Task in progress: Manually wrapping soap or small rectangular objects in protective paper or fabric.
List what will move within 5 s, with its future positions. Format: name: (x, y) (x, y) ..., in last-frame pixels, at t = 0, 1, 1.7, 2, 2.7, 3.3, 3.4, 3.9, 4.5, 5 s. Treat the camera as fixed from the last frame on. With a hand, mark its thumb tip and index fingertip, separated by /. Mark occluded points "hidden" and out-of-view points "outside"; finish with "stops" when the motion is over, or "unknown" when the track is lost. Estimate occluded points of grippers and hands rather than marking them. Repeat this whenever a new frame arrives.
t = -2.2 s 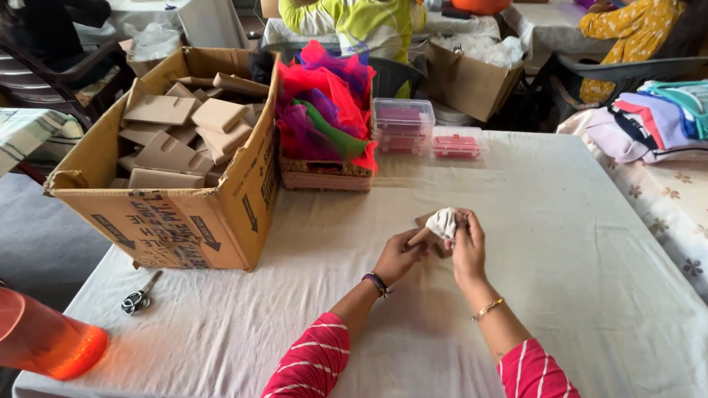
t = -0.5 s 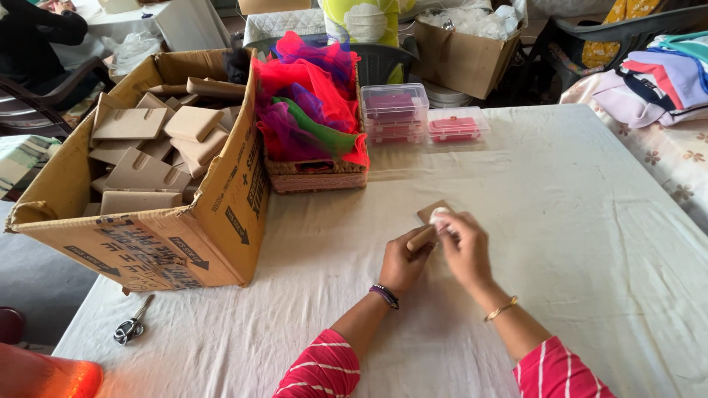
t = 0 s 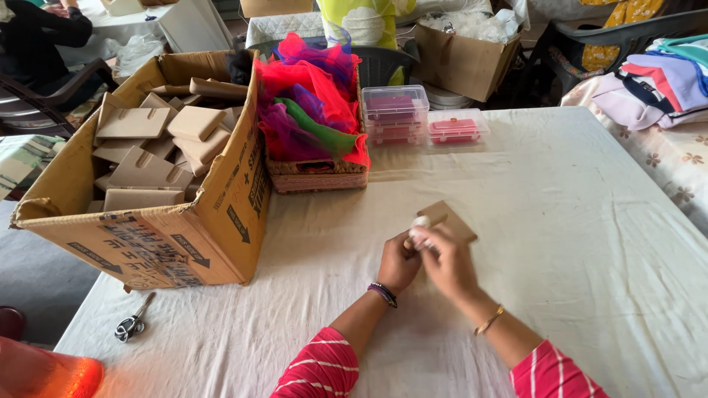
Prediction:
white wiping rag: (419, 227) (423, 227) (414, 229) (430, 220) (408, 233) (411, 230) (437, 214) (422, 223) (454, 219) (405, 233)
notched brown wooden block: (408, 244) (418, 224) (433, 218) (422, 242) (431, 221) (433, 220) (426, 243) (422, 245) (447, 262) (407, 221)
left hand: (427, 245)/(428, 233) (399, 221)/(422, 221) (396, 219)/(429, 222) (406, 226)/(436, 223) (392, 221)/(429, 222) (399, 227)/(425, 227) (404, 228)/(430, 230) (399, 223)/(429, 235) (446, 250)/(459, 248) (385, 217)/(426, 219)
right hand: (423, 238)/(419, 224) (433, 234)/(429, 220) (424, 244)/(412, 227) (433, 232)/(427, 216) (418, 248)/(409, 225) (422, 244)/(410, 223) (439, 228)/(431, 206) (431, 235)/(423, 211) (464, 212)/(456, 220) (413, 255)/(400, 233)

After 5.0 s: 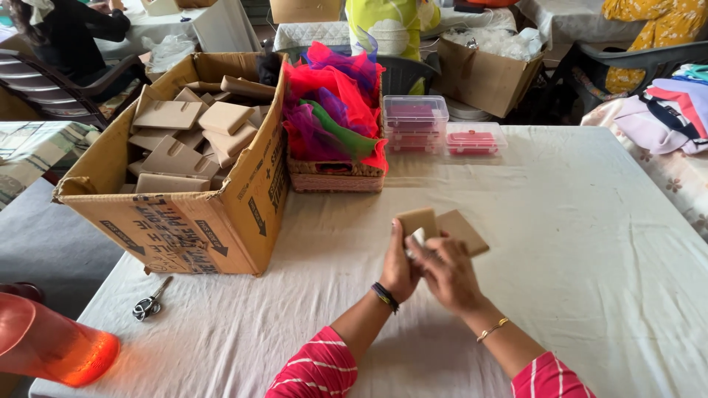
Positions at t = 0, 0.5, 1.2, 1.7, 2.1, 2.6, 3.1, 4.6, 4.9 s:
white wiping rag: (417, 239) (439, 231) (451, 225) (435, 241) (432, 230) (430, 232) (527, 230) (538, 253) (538, 253)
notched brown wooden block: (419, 228) (415, 233) (432, 242) (407, 233) (429, 223) (429, 219) (421, 234) (428, 250) (440, 254)
plain brown wooden block: (464, 232) (464, 232) (464, 232) (464, 232) (464, 232) (464, 232) (464, 232) (431, 252) (444, 255)
left hand: (397, 223)/(438, 227) (408, 220)/(420, 220) (416, 223)/(421, 224) (395, 216)/(398, 215) (426, 228)/(435, 217) (409, 223)/(436, 221) (408, 219)/(429, 217) (429, 229)/(438, 215) (449, 244)/(443, 225)
right hand: (423, 262)/(412, 239) (435, 241)/(435, 238) (447, 232)/(440, 239) (426, 243)/(426, 261) (435, 250)/(431, 226) (428, 254)/(421, 226) (526, 225)/(528, 222) (448, 295)/(452, 205) (442, 297)/(447, 207)

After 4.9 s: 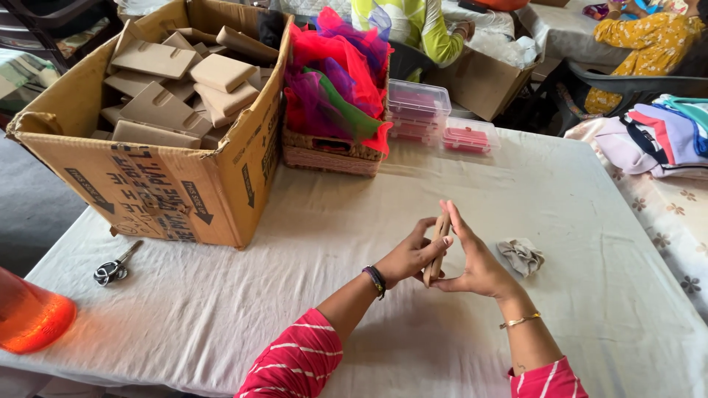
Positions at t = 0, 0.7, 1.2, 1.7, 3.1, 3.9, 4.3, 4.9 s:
notched brown wooden block: (434, 248) (438, 245) (449, 242) (446, 249) (437, 241) stops
green sheer fabric: (347, 112) (347, 112) (347, 112) (347, 112) (320, 6) (445, 243) (489, 227) (496, 206)
purple and blue sheer fabric: (314, 103) (314, 103) (314, 103) (314, 103) (343, 60) (386, 199) (384, 217) (381, 217)
left hand: (448, 238)/(438, 219) (449, 238)/(432, 221) (447, 237)/(440, 231) (447, 251)/(437, 234) (303, 26)/(304, 26) (422, 249)/(427, 219) (369, 232)/(372, 223) (361, 212)/(360, 195)
right hand: (433, 289)/(450, 201) (425, 290)/(448, 202) (425, 281)/(458, 200) (434, 280)/(475, 194) (483, 248)/(513, 216) (455, 228)/(445, 220) (511, 206)/(494, 207) (494, 219)/(493, 211)

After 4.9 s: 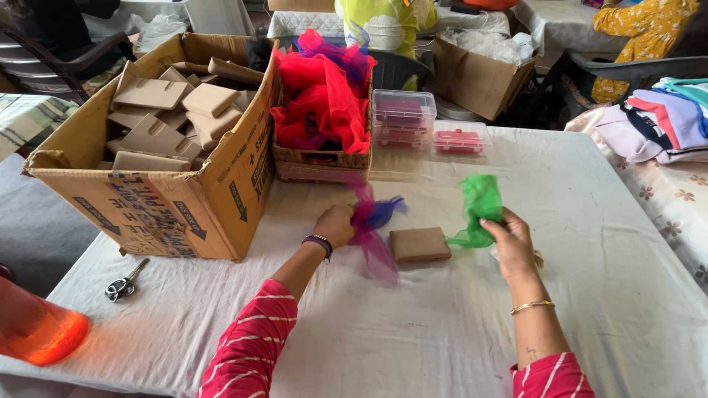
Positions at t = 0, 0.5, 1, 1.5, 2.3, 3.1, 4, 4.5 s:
green sheer fabric: (480, 208) (475, 215) (470, 218) (427, 247) (424, 228) (425, 238) (474, 233) (396, 214)
purple and blue sheer fabric: (371, 224) (337, 131) stops
left hand: (353, 221)/(351, 204) (353, 153)/(336, 147) (354, 146)/(334, 151) (417, 220)/(416, 209) (373, 196)/(372, 187) (406, 218)/(406, 219) (436, 272)/(443, 265) (368, 218)/(370, 211)
right hand: (482, 221)/(480, 212) (476, 224)/(474, 219) (476, 217)/(471, 213) (443, 225)/(430, 223) (455, 218)/(457, 217) (458, 226)/(457, 223) (527, 204)/(522, 205) (435, 243)/(453, 211)

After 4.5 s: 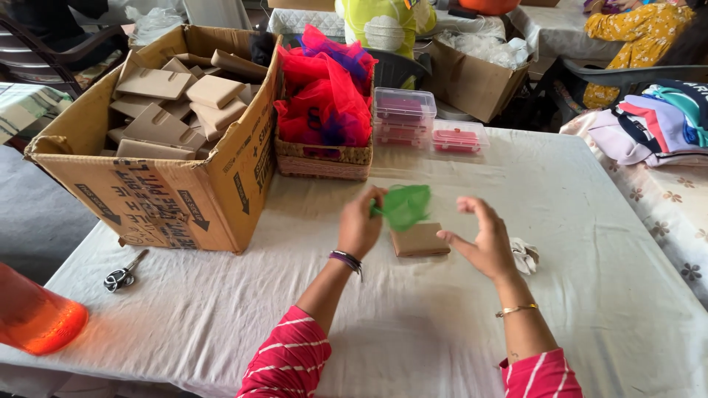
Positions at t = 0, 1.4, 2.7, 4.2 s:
notched brown wooden block: (419, 239) (439, 242) (415, 250) (413, 247)
green sheer fabric: (405, 206) (397, 214) (408, 224) (408, 232)
left hand: (375, 210)/(378, 204) (387, 239)/(385, 235) (408, 262)/(413, 223) (386, 258)/(390, 239)
right hand: (441, 235)/(459, 204) (444, 264)/(451, 228) (407, 278)/(417, 236) (445, 253)/(446, 251)

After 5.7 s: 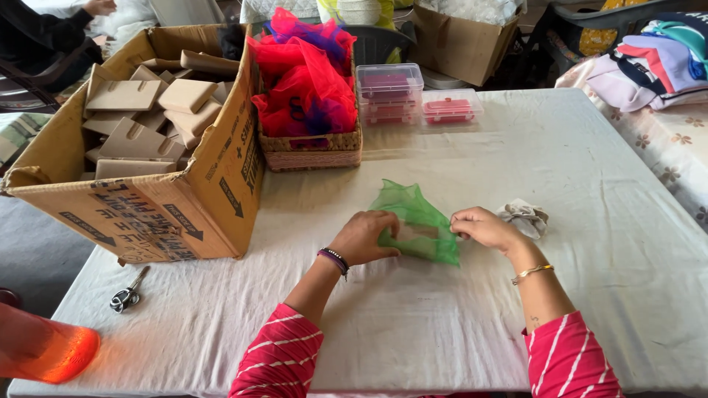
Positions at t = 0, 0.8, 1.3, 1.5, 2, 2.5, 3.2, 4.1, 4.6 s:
notched brown wooden block: (414, 239) (412, 239) (414, 237) (415, 243) (422, 232) (415, 223) (415, 237) (414, 231) (418, 229)
green sheer fabric: (416, 222) (425, 222) (421, 219) (427, 215) (425, 212) (427, 210) (424, 217) (408, 223) (416, 223)
left hand: (399, 253)/(393, 231) (402, 234)/(394, 227) (370, 208)/(366, 193) (406, 257)/(405, 225) (400, 248)/(405, 220) (398, 231)/(401, 218) (395, 243)/(399, 232) (353, 223)/(354, 221) (411, 225)/(409, 213)
right hand: (453, 226)/(456, 235) (430, 230)/(435, 220) (420, 264)/(412, 237) (424, 259)/(415, 235) (436, 254)/(423, 220) (495, 216)/(487, 210) (443, 221)/(436, 201) (420, 237)/(416, 213) (426, 231)/(423, 214)

